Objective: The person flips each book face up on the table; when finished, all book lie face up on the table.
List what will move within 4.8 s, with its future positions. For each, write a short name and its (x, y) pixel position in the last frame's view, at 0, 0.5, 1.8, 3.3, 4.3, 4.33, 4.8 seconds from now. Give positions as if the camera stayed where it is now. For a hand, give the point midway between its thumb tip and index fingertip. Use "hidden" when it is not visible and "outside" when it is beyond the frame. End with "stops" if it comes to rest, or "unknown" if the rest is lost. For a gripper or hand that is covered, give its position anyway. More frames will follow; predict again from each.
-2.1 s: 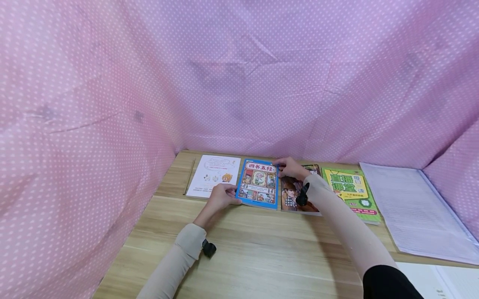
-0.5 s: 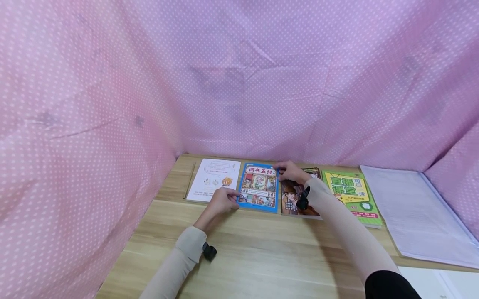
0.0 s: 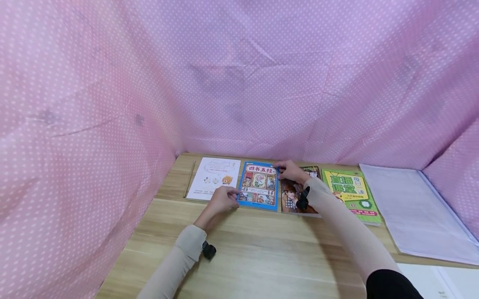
left hand: (237, 202) (232, 199) (195, 196) stops
right hand: (273, 172) (273, 172) (243, 165) (237, 167) stops

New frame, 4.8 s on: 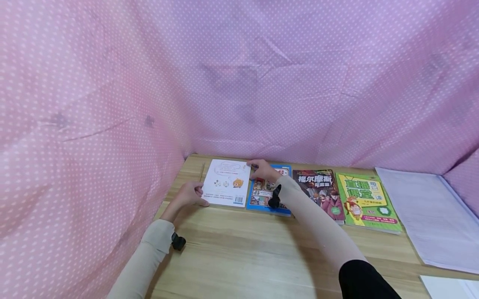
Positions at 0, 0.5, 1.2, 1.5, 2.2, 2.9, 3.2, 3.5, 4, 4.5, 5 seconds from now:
white book with orange cartoon cat cover: (226, 183) (227, 183) (226, 183) (227, 182) (229, 181) (235, 180) (236, 180) stops
left hand: (203, 198) (202, 197) (202, 200) (202, 200) (205, 201) (215, 204) (217, 207) (219, 207) (219, 206) (221, 207) (225, 208)
right hand: (246, 171) (246, 171) (246, 166) (248, 161) (247, 156) (248, 152) stops

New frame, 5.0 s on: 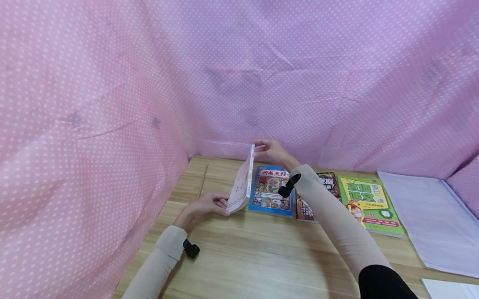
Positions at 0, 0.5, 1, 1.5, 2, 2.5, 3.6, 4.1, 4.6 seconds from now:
white book with orange cartoon cat cover: (242, 181) (244, 181) (243, 182) (243, 181) (241, 181) (240, 181) (236, 179) (231, 179) (228, 178)
left hand: (228, 208) (233, 209) (236, 198) (239, 189) (236, 186) (232, 184) (223, 182) (215, 182) (209, 179)
right hand: (251, 150) (250, 149) (249, 149) (248, 149) (246, 148) (245, 148) (243, 162) (242, 169) (243, 171)

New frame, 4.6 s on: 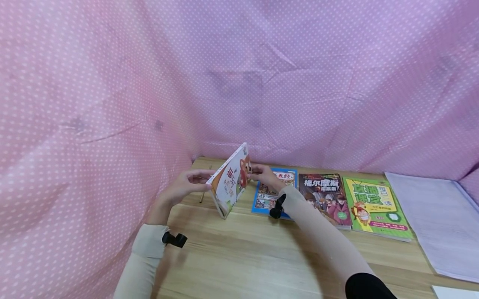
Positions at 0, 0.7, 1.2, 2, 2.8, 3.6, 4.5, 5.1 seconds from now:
white book with orange cartoon cat cover: (231, 180) (227, 179) (225, 180) (224, 180) (224, 189) stops
left hand: (210, 182) (203, 179) (200, 179) (197, 177) (193, 187) (191, 186) (194, 189) (194, 190)

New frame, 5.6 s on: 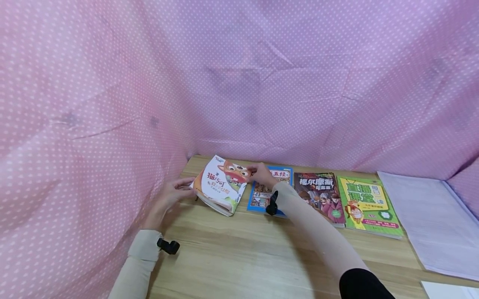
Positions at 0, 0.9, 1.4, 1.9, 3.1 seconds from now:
left hand: (192, 187) (195, 191) (197, 195) stops

